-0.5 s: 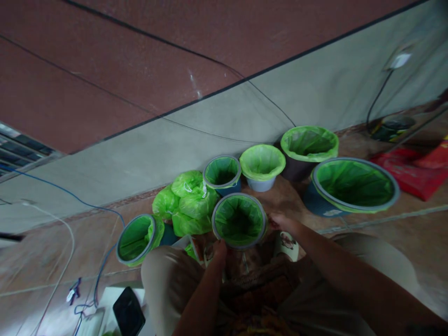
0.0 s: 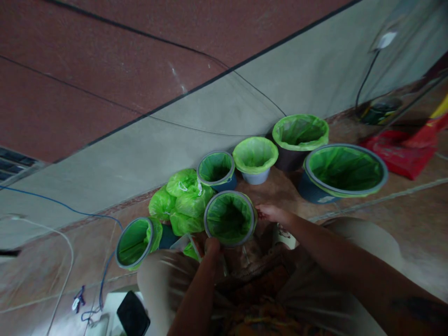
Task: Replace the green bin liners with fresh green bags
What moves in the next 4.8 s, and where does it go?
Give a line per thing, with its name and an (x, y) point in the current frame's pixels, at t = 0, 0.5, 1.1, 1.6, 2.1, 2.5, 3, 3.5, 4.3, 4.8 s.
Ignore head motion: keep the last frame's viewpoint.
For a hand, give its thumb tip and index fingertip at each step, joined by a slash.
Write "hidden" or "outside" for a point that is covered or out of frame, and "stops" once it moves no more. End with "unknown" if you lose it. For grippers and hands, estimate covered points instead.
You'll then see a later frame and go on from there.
small blue bin with grey rim and green liner: (230, 219) (229, 223) (237, 223) (238, 224) (239, 225) (238, 226) (232, 215) (231, 222) (235, 225) (234, 231)
right hand: (251, 206)/(250, 209) (239, 217)/(240, 215) (242, 209)/(243, 214) (243, 208)/(244, 209) (245, 208)/(247, 208) (244, 206)/(245, 209) (243, 212)/(244, 211) unknown

